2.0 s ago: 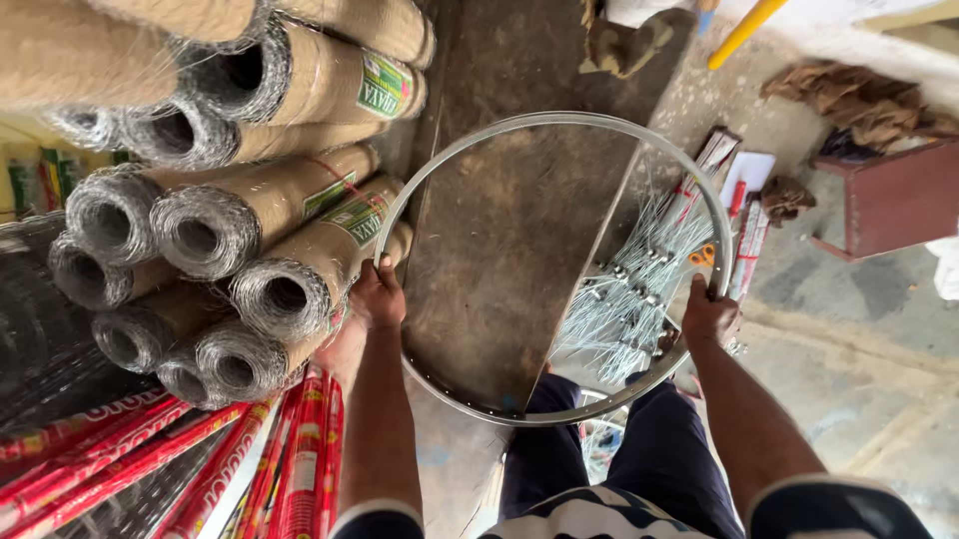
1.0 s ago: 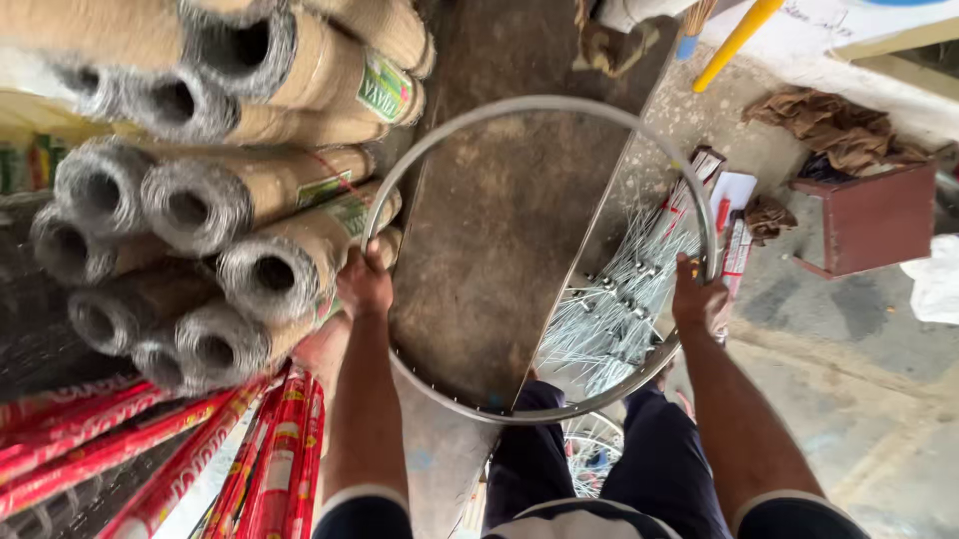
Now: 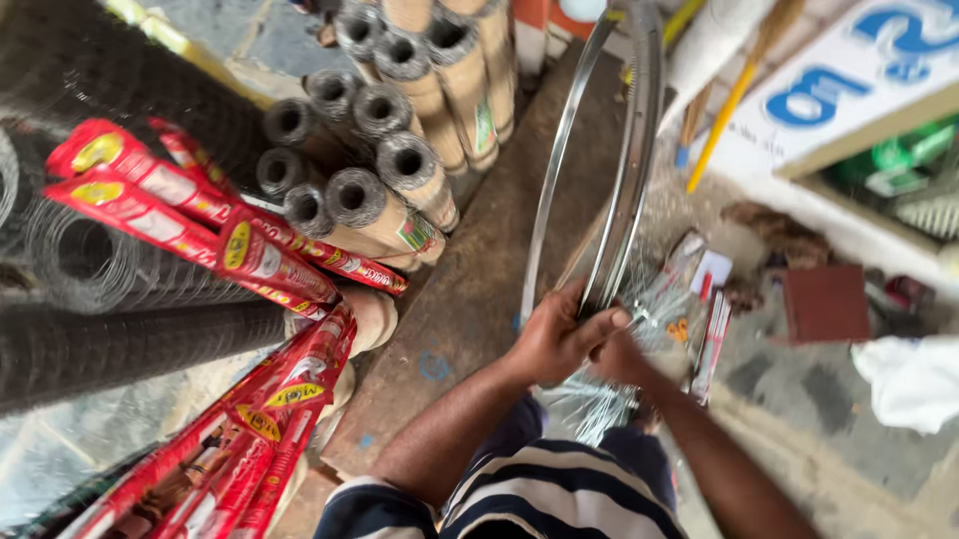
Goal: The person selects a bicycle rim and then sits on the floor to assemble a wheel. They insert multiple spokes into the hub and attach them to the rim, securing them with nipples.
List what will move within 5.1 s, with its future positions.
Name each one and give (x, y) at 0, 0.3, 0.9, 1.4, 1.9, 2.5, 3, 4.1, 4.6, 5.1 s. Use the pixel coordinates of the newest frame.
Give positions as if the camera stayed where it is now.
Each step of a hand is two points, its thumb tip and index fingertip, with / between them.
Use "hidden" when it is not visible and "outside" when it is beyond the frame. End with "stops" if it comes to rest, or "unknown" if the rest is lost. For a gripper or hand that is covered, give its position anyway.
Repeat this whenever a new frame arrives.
silver bicycle rim: (592, 187) (563, 203) (546, 200) (549, 202) (539, 202) (540, 199) (550, 208) (621, 237) (571, 226) (563, 232)
left hand: (622, 319)/(610, 311) (596, 266)/(595, 266) (581, 272)/(570, 266) (583, 276)/(576, 264) (572, 285)/(563, 274) (563, 305)/(545, 292) (540, 383)/(527, 358) (497, 222)/(474, 198) (470, 162)/(456, 165) (466, 173)/(454, 178)
right hand: (589, 339)/(569, 329) (531, 391)/(532, 370) (523, 385)/(531, 375) (526, 383)/(530, 365) (520, 387)/(525, 367) (529, 364)/(538, 365) (550, 360)/(550, 337) (759, 275)/(743, 285) (674, 251)/(687, 271) (666, 267)/(670, 290)

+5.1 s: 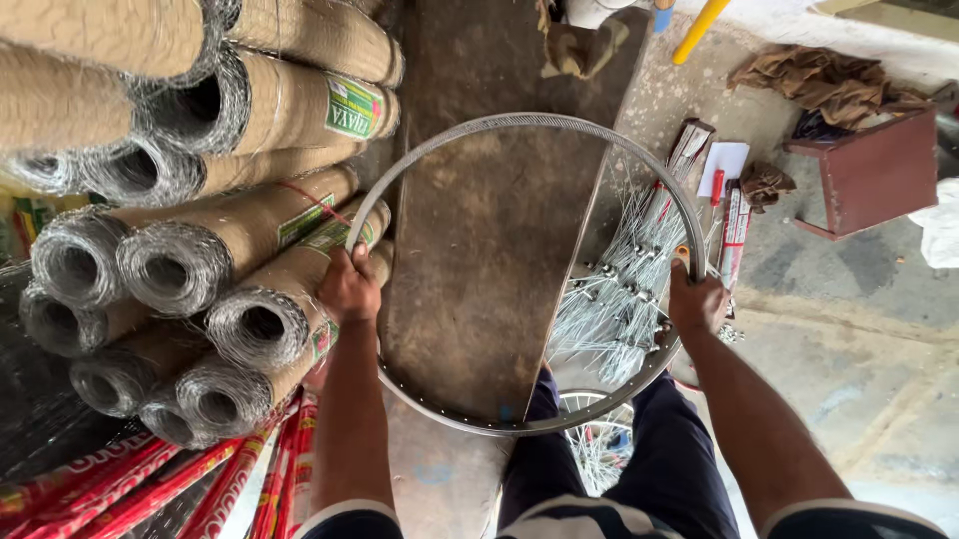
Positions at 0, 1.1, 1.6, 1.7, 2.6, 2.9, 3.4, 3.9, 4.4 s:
silver bicycle rim: (526, 274) (597, 345) outside (526, 538) outside outside outside outside outside
left hand: (362, 248)/(349, 259) (482, 388)/(493, 361) outside outside outside outside outside outside outside
right hand: (673, 263)/(683, 289) (790, 370)/(782, 364) outside/(563, 510) outside/(542, 486) outside outside outside outside outside

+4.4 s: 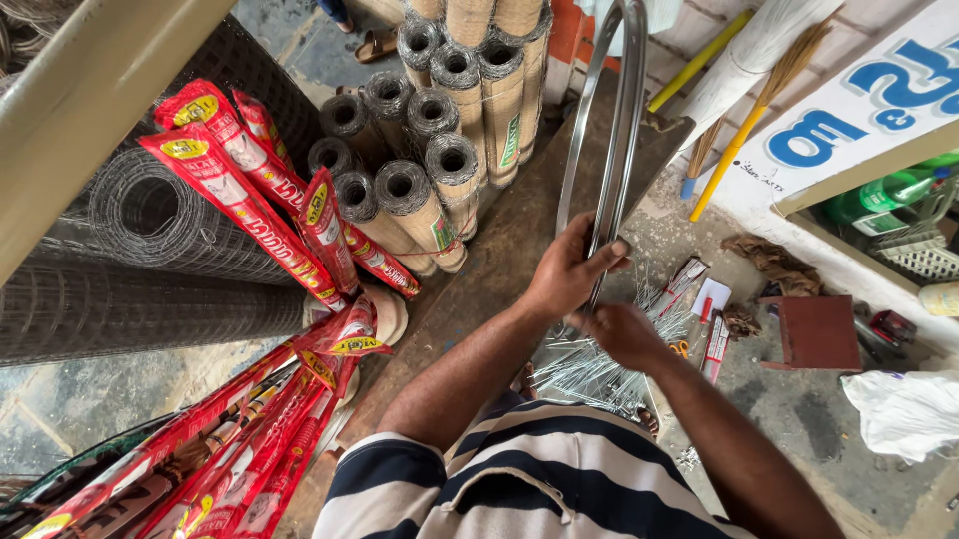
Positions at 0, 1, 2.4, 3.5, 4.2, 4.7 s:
silver bicycle rim: (601, 159) (668, 212) (585, 240) (637, 193) (610, 175) (609, 177)
left hand: (617, 243)/(615, 224) (562, 255)/(563, 242) (502, 172)/(484, 184) (646, 275)/(640, 277) (654, 226)/(642, 219) (640, 242)/(631, 234)
right hand: (573, 321)/(584, 330) (767, 228)/(786, 209) (676, 282)/(675, 304) (621, 265)/(618, 246) (566, 346)/(569, 331) (568, 356)/(583, 347)

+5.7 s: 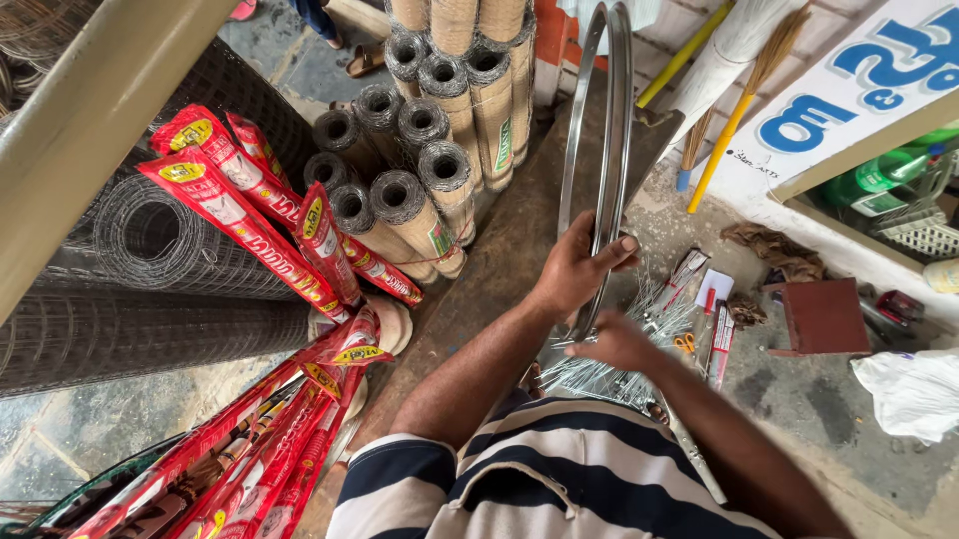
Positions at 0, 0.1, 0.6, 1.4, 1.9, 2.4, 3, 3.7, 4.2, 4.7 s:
silver bicycle rim: (595, 174) (594, 167) (594, 162) (592, 162) (583, 178) (591, 177) (630, 183) (599, 256) (588, 254) (586, 255)
left hand: (628, 239)/(620, 231) (627, 237)/(620, 227) (622, 240)/(613, 227) (617, 240)/(613, 226) (581, 255)/(586, 231) (566, 328)/(564, 311) (577, 328)/(585, 315) (514, 195)/(500, 187) (497, 197)/(483, 200) (496, 200)/(483, 205)
right hand: (569, 348)/(574, 333) (559, 345)/(564, 331) (556, 344)/(570, 345) (575, 318)/(601, 331) (567, 319)/(576, 319) (575, 331)/(575, 326) (683, 172)/(722, 128) (702, 301)/(708, 302) (684, 290)/(688, 308) (678, 290)/(684, 309)

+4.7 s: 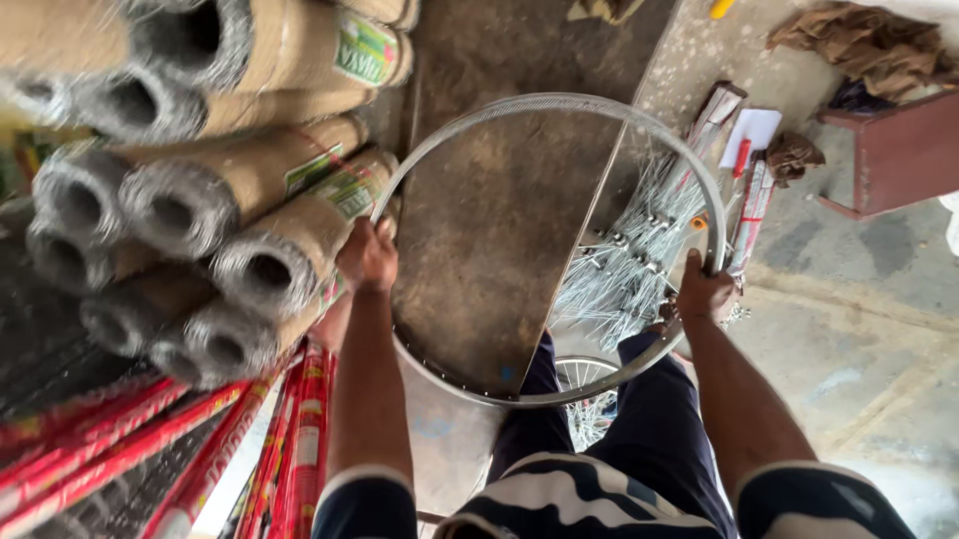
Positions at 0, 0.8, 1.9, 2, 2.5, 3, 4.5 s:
silver bicycle rim: (547, 249) (540, 237) (543, 242) (559, 258) outside outside outside
left hand: (387, 219)/(372, 227) (369, 202)/(353, 211) (378, 202)/(359, 189) (410, 240)/(395, 219) outside outside outside
right hand: (690, 246)/(700, 267) (691, 236)/(699, 254) (698, 235)/(702, 253) (711, 255)/(712, 271) outside/(758, 538) outside/(529, 530) outside/(539, 506)

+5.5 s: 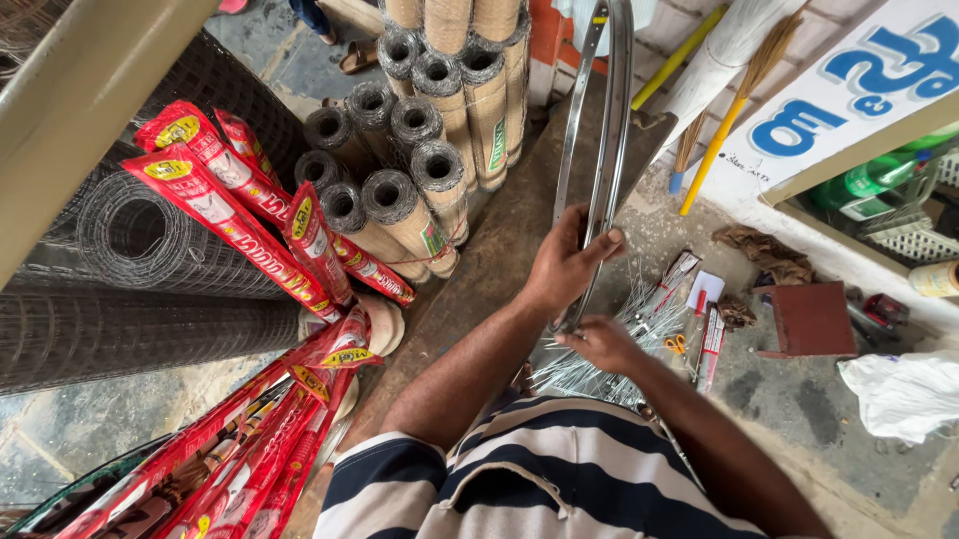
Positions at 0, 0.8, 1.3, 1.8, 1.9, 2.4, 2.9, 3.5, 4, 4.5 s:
silver bicycle rim: (593, 162) (608, 176) (627, 162) (649, 255) (618, 253) (579, 217) (576, 224) (571, 227) (623, 224) (625, 170)
left hand: (615, 232)/(607, 218) (566, 340)/(565, 327) (582, 336)/(585, 317) (516, 235)/(503, 213) (512, 208)/(495, 184) (488, 162)/(472, 167) (486, 169)/(471, 174) (481, 167)/(469, 172) (577, 249)/(563, 223) (636, 253)/(630, 258)
right hand: (552, 341)/(553, 326) (646, 228)/(631, 247) (626, 198)/(686, 160) (769, 307)/(761, 307) (732, 310)/(722, 316) (674, 262)/(680, 279) (673, 266)/(672, 284) (661, 269)/(663, 288) (729, 238)/(730, 256) (592, 306)/(589, 279)

